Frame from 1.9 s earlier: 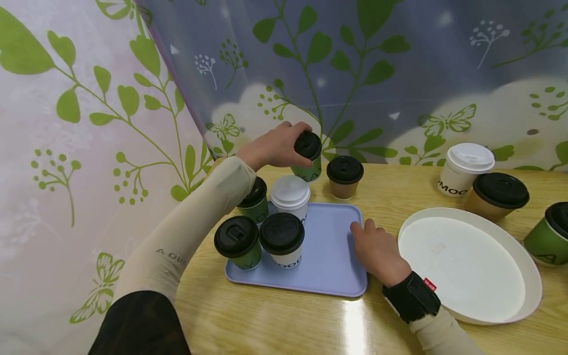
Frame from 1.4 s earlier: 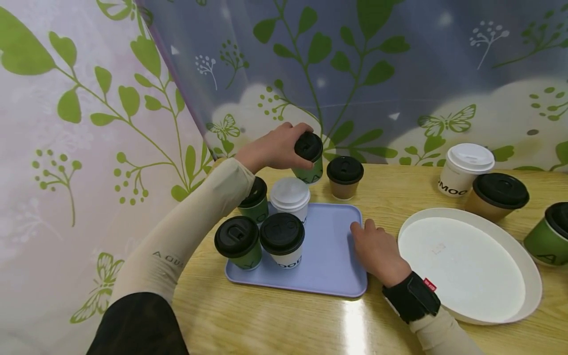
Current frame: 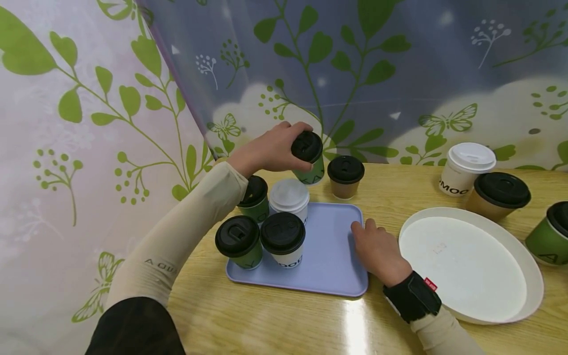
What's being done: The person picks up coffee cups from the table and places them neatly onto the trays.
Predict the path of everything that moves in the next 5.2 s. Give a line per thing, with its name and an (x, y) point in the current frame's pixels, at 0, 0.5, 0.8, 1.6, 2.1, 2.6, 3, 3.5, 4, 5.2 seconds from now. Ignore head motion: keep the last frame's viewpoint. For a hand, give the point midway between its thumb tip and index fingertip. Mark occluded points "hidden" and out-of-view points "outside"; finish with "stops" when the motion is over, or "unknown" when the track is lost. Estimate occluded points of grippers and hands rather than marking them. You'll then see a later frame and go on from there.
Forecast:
green paper cup with black lid: (308, 158) (308, 157) (306, 157) (307, 155) (311, 157) (321, 164) (326, 168) (332, 172) (334, 176) (337, 189)
left hand: (311, 149) (311, 149) (309, 149) (310, 148) (314, 151) (324, 157) (329, 161) (335, 166) (337, 169) (341, 182)

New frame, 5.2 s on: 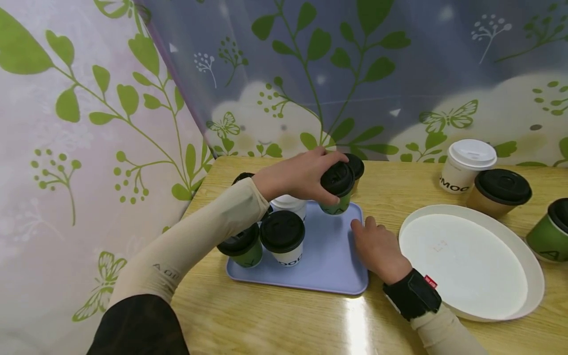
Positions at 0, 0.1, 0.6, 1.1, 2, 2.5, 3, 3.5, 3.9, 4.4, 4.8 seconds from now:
green paper cup with black lid: (336, 187) (337, 188) (338, 190) (338, 194) (337, 202) stops
left hand: (341, 180) (341, 180) (342, 181) (343, 186) (344, 194) (347, 196) (349, 193) (350, 161) (349, 158) (356, 160) (354, 164)

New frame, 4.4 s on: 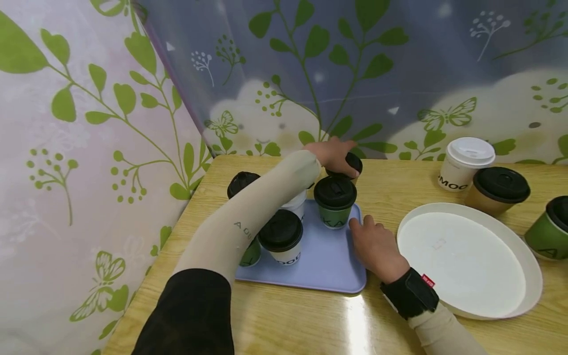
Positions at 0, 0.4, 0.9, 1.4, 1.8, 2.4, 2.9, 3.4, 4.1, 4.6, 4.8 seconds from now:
brown paper cup with black lid: (350, 169) (349, 169) (350, 168) (350, 168) (351, 166) (352, 157) (353, 141) (358, 136) (354, 148) (349, 159) (346, 164)
left hand: (355, 159) (353, 163) (352, 164) (351, 163) (353, 156) (356, 145) (357, 131) (360, 127) (353, 140) (349, 153) (347, 158)

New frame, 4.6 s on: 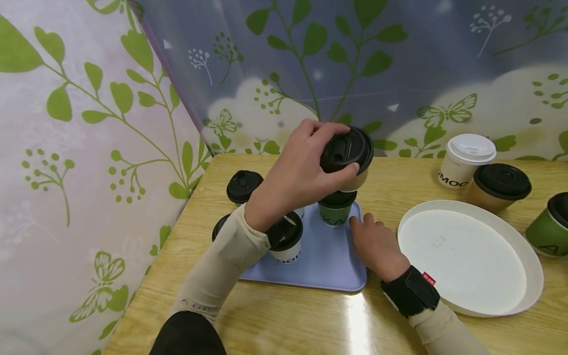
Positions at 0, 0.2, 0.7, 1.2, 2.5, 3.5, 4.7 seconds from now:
brown paper cup with black lid: (349, 157) (345, 162) (338, 176) (337, 194) (335, 242) stops
left hand: (348, 151) (346, 156) (340, 171) (340, 190) (337, 234) (339, 237) (338, 239)

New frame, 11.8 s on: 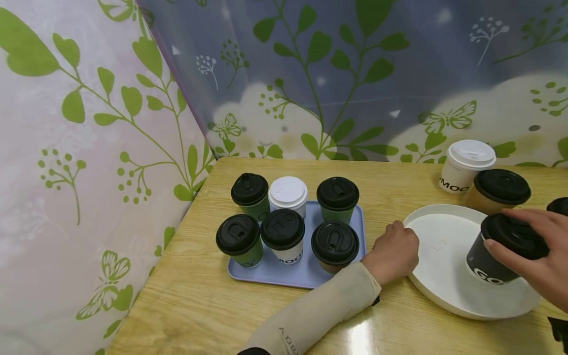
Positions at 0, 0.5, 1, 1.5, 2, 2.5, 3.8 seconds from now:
dark gray cup with white lettering and black lid: (504, 250) (491, 238) (485, 228) (479, 223) (477, 214) (475, 210) (479, 210)
right hand: (489, 221) (476, 212) (471, 202) (464, 197) (462, 192) (461, 187) (469, 152)

